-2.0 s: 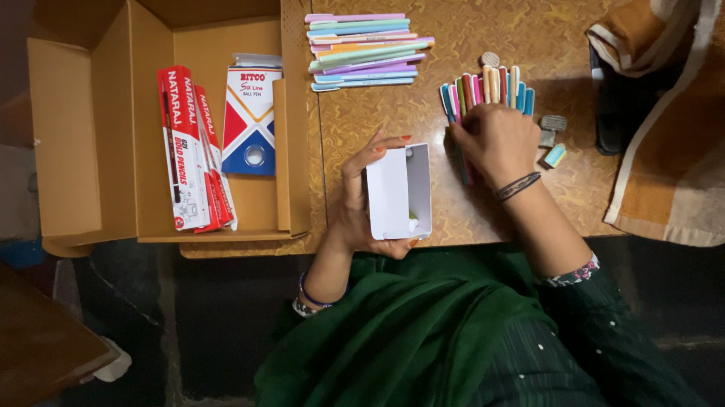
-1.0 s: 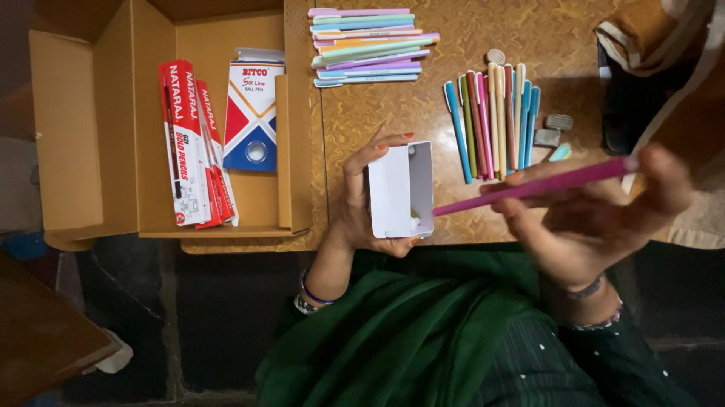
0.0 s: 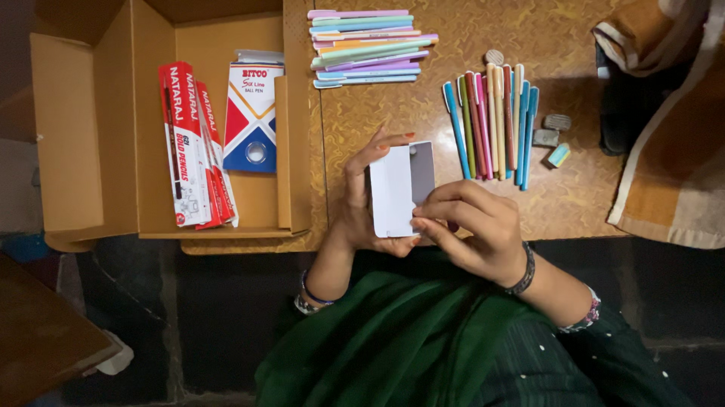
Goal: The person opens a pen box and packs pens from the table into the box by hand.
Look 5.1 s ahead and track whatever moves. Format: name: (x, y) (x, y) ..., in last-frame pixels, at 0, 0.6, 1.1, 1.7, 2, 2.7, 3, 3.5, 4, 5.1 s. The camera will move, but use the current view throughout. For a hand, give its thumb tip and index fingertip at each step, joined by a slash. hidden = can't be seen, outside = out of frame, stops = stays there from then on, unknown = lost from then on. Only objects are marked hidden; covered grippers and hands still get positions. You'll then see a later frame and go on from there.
blue pen: (458, 132) (458, 132) (458, 132) (455, 131) (481, 148) (477, 222) (432, 229) (427, 230) (421, 238) (417, 222)
left hand: (419, 248)/(384, 150) (420, 244)/(383, 151) (423, 233)/(383, 151) (424, 233)/(384, 150) stops
right hand: (418, 222)/(421, 209) (439, 230)/(422, 207) (455, 109)/(461, 100) (443, 112)/(452, 80) (484, 119)/(500, 71) (496, 212)/(535, 194) (446, 218)/(450, 203) (447, 223)/(442, 215) (445, 234)/(420, 217) (422, 182)/(420, 164)

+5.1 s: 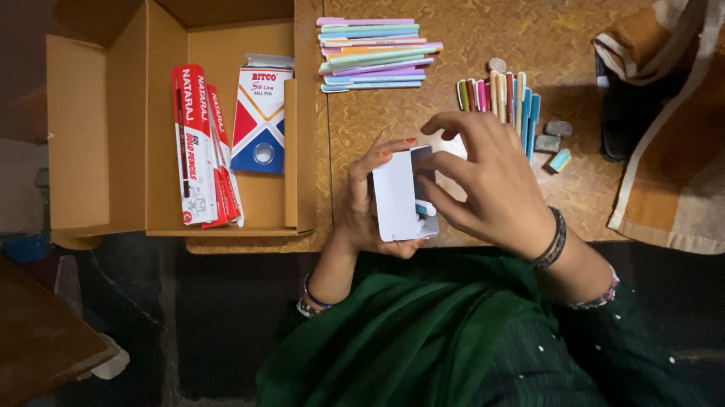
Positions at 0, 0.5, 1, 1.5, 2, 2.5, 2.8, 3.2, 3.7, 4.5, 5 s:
reddish-brown pen: (511, 104) (511, 104) (511, 104) (511, 104) (511, 104) (511, 104) (511, 104) (511, 104) (511, 104) (511, 104) (528, 105)
right hand: (425, 183)/(424, 165) (418, 186)/(420, 162) (420, 190)/(425, 158) (416, 193)/(424, 175) (425, 197)/(425, 173) (433, 202)/(427, 184) (429, 212)/(425, 198) (429, 219)/(417, 199) (427, 239)/(407, 212) (513, 112)/(521, 102) (514, 118)/(533, 86)

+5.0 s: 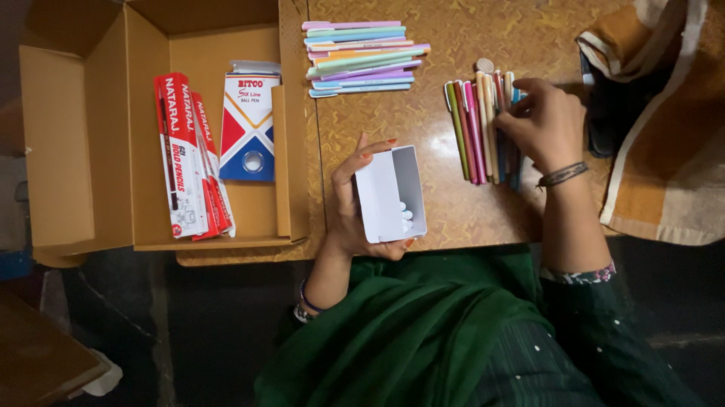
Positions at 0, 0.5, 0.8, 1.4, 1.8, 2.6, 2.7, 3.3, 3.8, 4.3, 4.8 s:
reddish-brown pen: (502, 107) (522, 152) (503, 217) (431, 211) (409, 208) hidden hidden hidden hidden hidden hidden
right hand: (499, 118)/(517, 87) (534, 171)/(558, 139) (503, 220)/(519, 209) (432, 224)/(428, 204) (444, 224)/(433, 217) (434, 221)/(422, 215) (417, 227)/(407, 213) (415, 224)/(419, 204) (410, 207)/(400, 148) (406, 187)/(399, 166) (414, 192)/(409, 175)

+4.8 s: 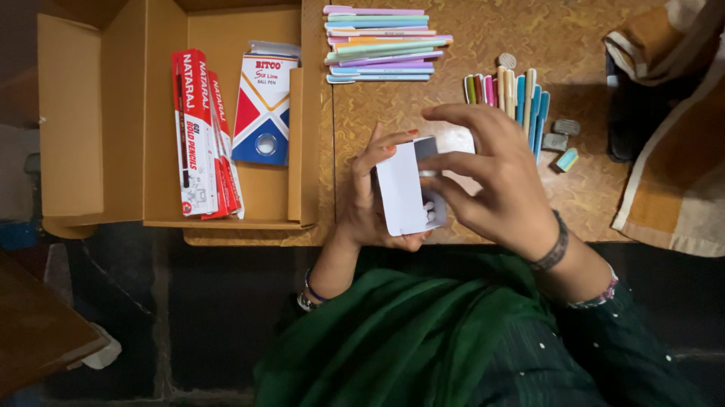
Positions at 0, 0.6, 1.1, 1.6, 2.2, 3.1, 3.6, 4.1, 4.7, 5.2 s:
right hand: (431, 186)/(426, 168) (449, 219)/(436, 207) (429, 207)/(415, 189) (423, 239)/(427, 203) (403, 228)/(417, 154) (443, 212)/(426, 191) (447, 220)/(434, 205) (449, 223)/(430, 210) (428, 199)/(435, 185) (432, 229)/(426, 209)

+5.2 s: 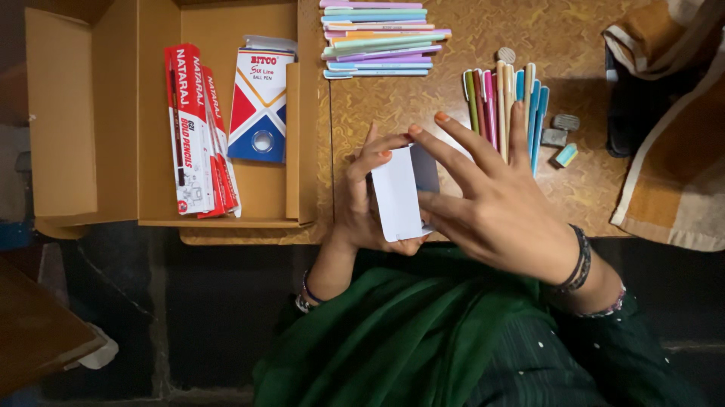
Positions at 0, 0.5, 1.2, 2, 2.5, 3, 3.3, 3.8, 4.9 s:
white pen box: (406, 191) (404, 190) (405, 189) (407, 182) (401, 175) (404, 177) (406, 179) (407, 179) (401, 177)
blue pen: (539, 133) (539, 133) (539, 133) (539, 133) (545, 129) (567, 123) (617, 117) (561, 200) (432, 198)
left hand: (430, 226)/(387, 156) (431, 230)/(388, 158) (429, 236)/(386, 154) (431, 221)/(388, 142) (424, 225)/(377, 136) stops
right hand: (429, 226)/(423, 206) (440, 214)/(432, 200) (447, 186)/(441, 185) (541, 97)/(559, 93) (544, 92)/(557, 90) (578, 86)/(588, 88) (622, 94)/(627, 99) (601, 228)/(619, 197) (430, 208)/(444, 198)

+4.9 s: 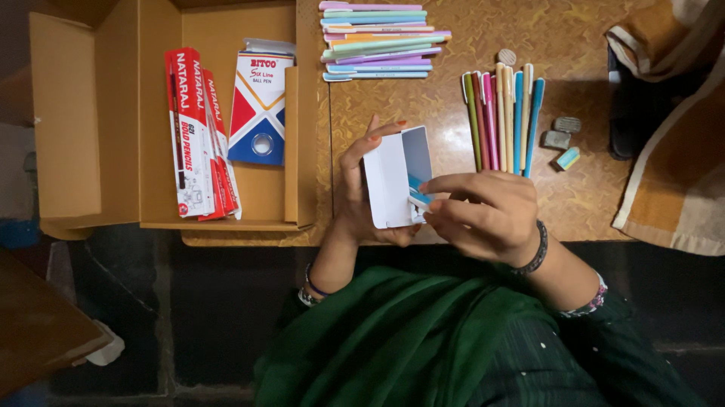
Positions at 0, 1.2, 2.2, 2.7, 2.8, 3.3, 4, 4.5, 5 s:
white pen box: (399, 179) (398, 180) (411, 184) (426, 177) (425, 178) (422, 179) (426, 186) stops
blue pen: (532, 129) (532, 129) (538, 125) (603, 92) (645, 89) (562, 203) (448, 189) stops
left hand: (426, 229)/(378, 141) (422, 235)/(377, 144) (436, 229)/(390, 145) (446, 220)/(404, 135) (445, 221)/(403, 135) (443, 226)/(401, 139) (449, 237)/(409, 147) stops
right hand: (427, 210)/(440, 199) (436, 211)/(420, 190) (538, 99)/(557, 87) (628, 82)/(653, 46) (660, 101)/(691, 69) (556, 205)/(650, 204) (461, 200)/(459, 190) (486, 191)/(475, 179) (524, 114)/(530, 111)

